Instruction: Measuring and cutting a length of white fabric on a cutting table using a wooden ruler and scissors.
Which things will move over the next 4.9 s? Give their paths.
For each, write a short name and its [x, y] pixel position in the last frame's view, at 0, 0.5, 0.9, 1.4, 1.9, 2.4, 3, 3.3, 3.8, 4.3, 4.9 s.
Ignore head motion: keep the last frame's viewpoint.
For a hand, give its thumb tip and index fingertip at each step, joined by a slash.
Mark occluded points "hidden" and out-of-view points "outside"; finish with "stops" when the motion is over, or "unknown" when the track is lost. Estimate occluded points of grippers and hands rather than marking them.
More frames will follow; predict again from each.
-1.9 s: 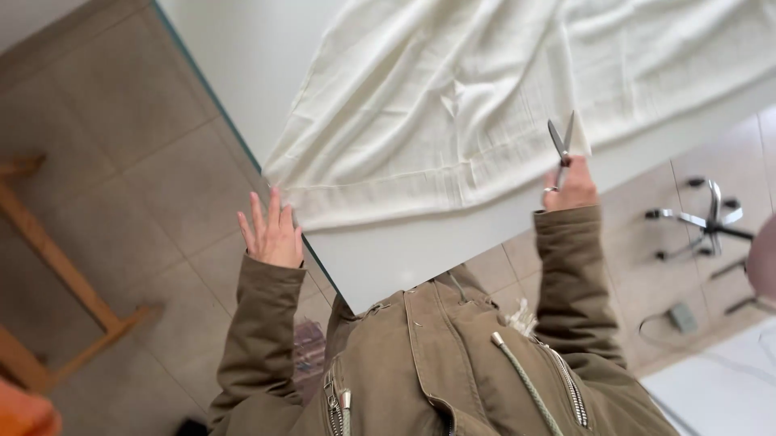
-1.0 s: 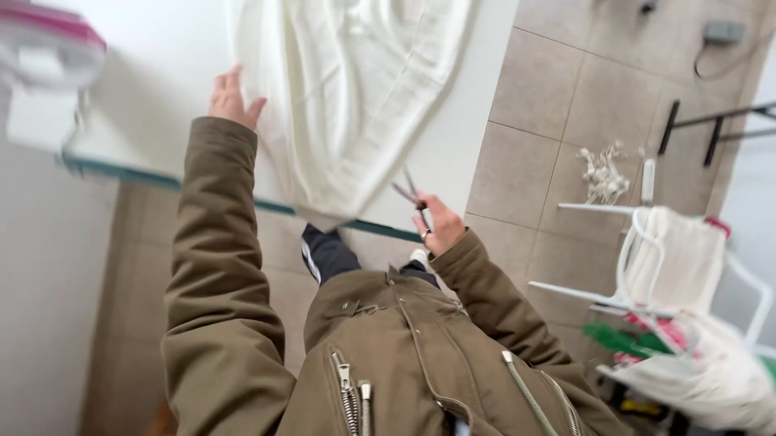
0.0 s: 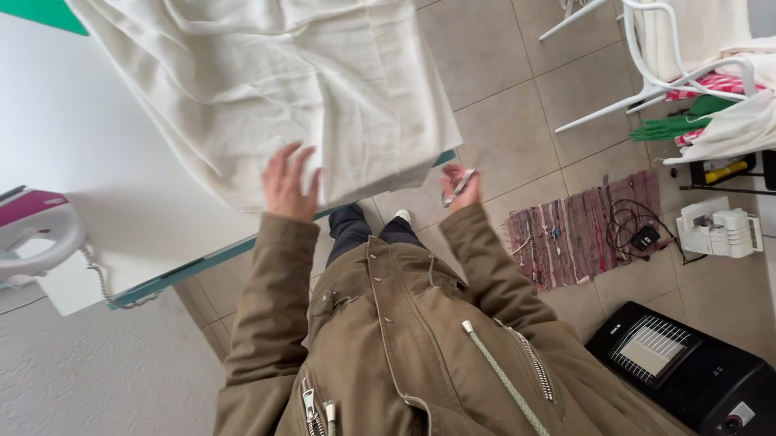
metal scissors: [460, 187] [465, 212] [467, 228] [419, 148] [392, 91] [392, 79] [394, 82] [392, 76] [389, 70] [383, 59] [379, 46]
large white fabric: [291, 91] [351, 111] [346, 127] [273, 34] outside outside outside outside outside outside outside
left hand: [319, 170]/[311, 148] [362, 202]/[362, 192] [393, 155]/[386, 134] [367, 39]/[369, 48] [377, 34]/[374, 43] [373, 38]/[373, 49] [369, 42]/[370, 53] [369, 41]/[370, 51] [369, 45]/[370, 54] [367, 50]/[369, 57] [366, 52]/[368, 59]
right hand: [444, 180]/[456, 173] [439, 218]/[455, 213] [447, 237]/[462, 231] [408, 155]/[407, 158] [379, 96]/[381, 109] [380, 91]/[385, 100] [379, 96]/[391, 107] [376, 87]/[389, 98] [374, 84]/[389, 95] [369, 74]/[384, 87] [365, 60]/[378, 74]

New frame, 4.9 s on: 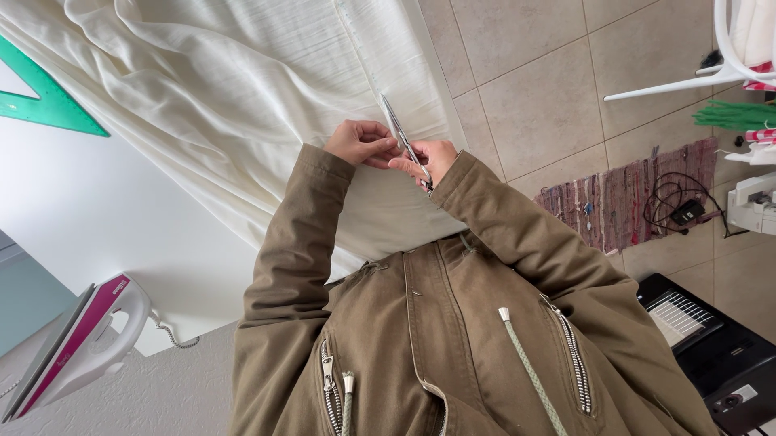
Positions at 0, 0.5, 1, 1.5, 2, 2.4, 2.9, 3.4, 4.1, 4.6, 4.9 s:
metal scissors: [405, 143] [400, 130] [395, 118] [389, 104] [383, 90] [375, 75] [370, 64] [363, 50] [354, 29] [346, 12] [345, 5]
thin white fabric strip: [394, 134] [392, 134] [390, 130] [388, 131] [387, 131] [383, 128] [383, 131] [380, 128] [377, 121] stops
left hand: [391, 139]/[394, 141] [390, 142]/[392, 145] [389, 139]/[393, 145] [388, 145]/[390, 147] [388, 147]/[388, 152] [388, 148]/[388, 154] [389, 150]/[389, 156] [387, 152]/[387, 157] stops
right hand: [390, 165]/[404, 169] [385, 151]/[398, 157] [380, 138]/[396, 146] [373, 125]/[387, 134] [366, 113]/[383, 120] [358, 97]/[375, 105] [349, 85]/[370, 94] [343, 69]/[359, 80] [330, 44]/[350, 59] [321, 26]/[347, 47] [318, 18]/[345, 37]

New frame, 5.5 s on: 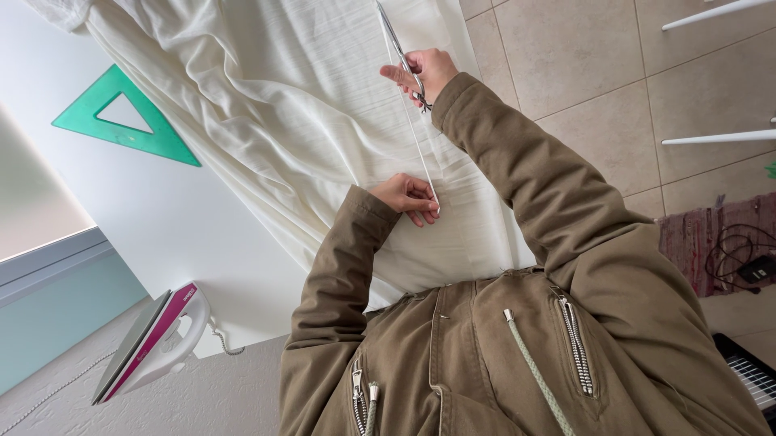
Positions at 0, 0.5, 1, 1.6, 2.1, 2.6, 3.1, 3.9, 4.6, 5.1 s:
metal scissors: [404, 58] [397, 47] [395, 31] [389, 17] [383, 6] outside outside outside outside outside
thin white fabric strip: [424, 166] [422, 164] [422, 161] [420, 163] [418, 163] [416, 162] [414, 163] stops
left hand: [436, 205]/[435, 210] [435, 208]/[436, 212] [434, 208]/[434, 212] [433, 211]/[434, 215] [433, 215]/[434, 217] [431, 216]/[433, 219] [431, 219]/[433, 222] [428, 225]/[429, 228] stops
right hand: [378, 71]/[402, 84] [371, 57]/[397, 74] [369, 43]/[391, 61] [360, 21]/[384, 42] [358, 6]/[379, 30] outside/[377, 23] outside/[372, 13] outside outside outside

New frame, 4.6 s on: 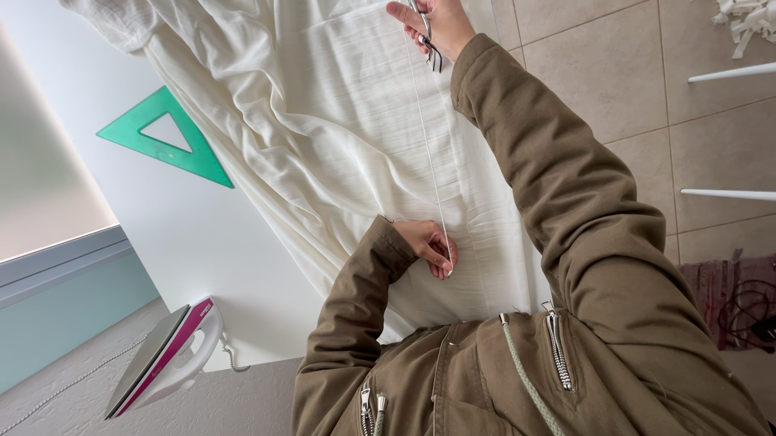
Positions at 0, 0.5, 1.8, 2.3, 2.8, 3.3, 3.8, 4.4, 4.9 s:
metal scissors: [421, 18] [418, 11] hidden [486, 251] [644, 253] [746, 138] outside outside outside
thin white fabric strip: [438, 203] [438, 206] [431, 191] [423, 191] [399, 216] [439, 157] outside outside outside
left hand: [450, 269]/[450, 271] [449, 272]/[449, 273] [443, 266]/[444, 269] [429, 255]/[426, 252] [412, 264]/[408, 262] [445, 161]/[422, 141] outside outside outside

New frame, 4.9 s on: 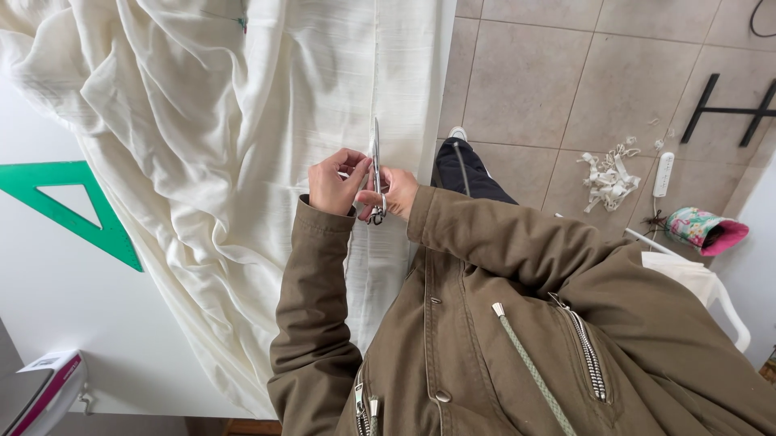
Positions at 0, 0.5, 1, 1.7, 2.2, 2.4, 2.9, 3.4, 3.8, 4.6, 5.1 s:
metal scissors: [376, 172] [376, 174] [376, 166] [379, 158] [381, 148] [382, 140] [384, 132] [384, 121] [385, 113] [384, 98] [384, 90]
left hand: [368, 160]/[365, 161] [369, 163]/[366, 163] [367, 164]/[366, 163] [365, 171]/[366, 167] [364, 174]/[365, 168] [364, 174]/[363, 168] [364, 175]/[364, 169] [364, 178]/[363, 172] [365, 181]/[364, 175] [365, 185]/[365, 180] [364, 187]/[364, 183]
right hand: [359, 198]/[368, 193] [357, 203]/[372, 196] [359, 196]/[375, 191] [362, 186]/[375, 182] [365, 175]/[375, 172] [366, 164]/[374, 166] [368, 152]/[375, 155] [368, 145]/[378, 148] [372, 134]/[378, 140] [370, 114]/[377, 127] [369, 104]/[377, 118]

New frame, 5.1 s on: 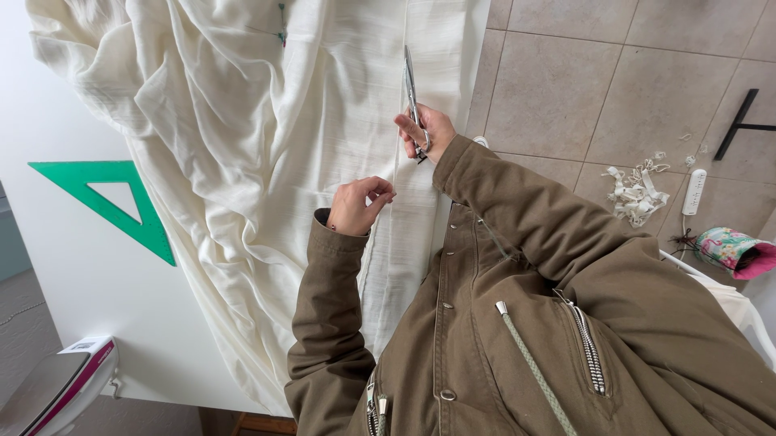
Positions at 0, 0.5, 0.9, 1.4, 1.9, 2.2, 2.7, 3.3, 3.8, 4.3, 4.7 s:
metal scissors: [413, 103] [414, 101] [413, 100] [413, 91] [412, 79] [413, 75] [413, 64] [414, 49] [415, 40] [414, 29] [416, 22]
left hand: [390, 195]/[390, 191] [393, 198]/[392, 194] [392, 202]/[391, 198] [391, 203]/[389, 200] [392, 206]/[390, 202] [393, 206]/[391, 203] [393, 208]/[391, 206] [393, 213]/[392, 211] [393, 215]/[392, 214] stops
right hand: [398, 116]/[404, 129] [401, 110]/[406, 123] [396, 107]/[402, 120] [396, 98]/[404, 114] [395, 85]/[402, 102] [396, 80]/[405, 98] [396, 68]/[406, 88] [398, 52]/[404, 74] [400, 43]/[407, 66] [399, 35]/[406, 57] [398, 27]/[407, 49]

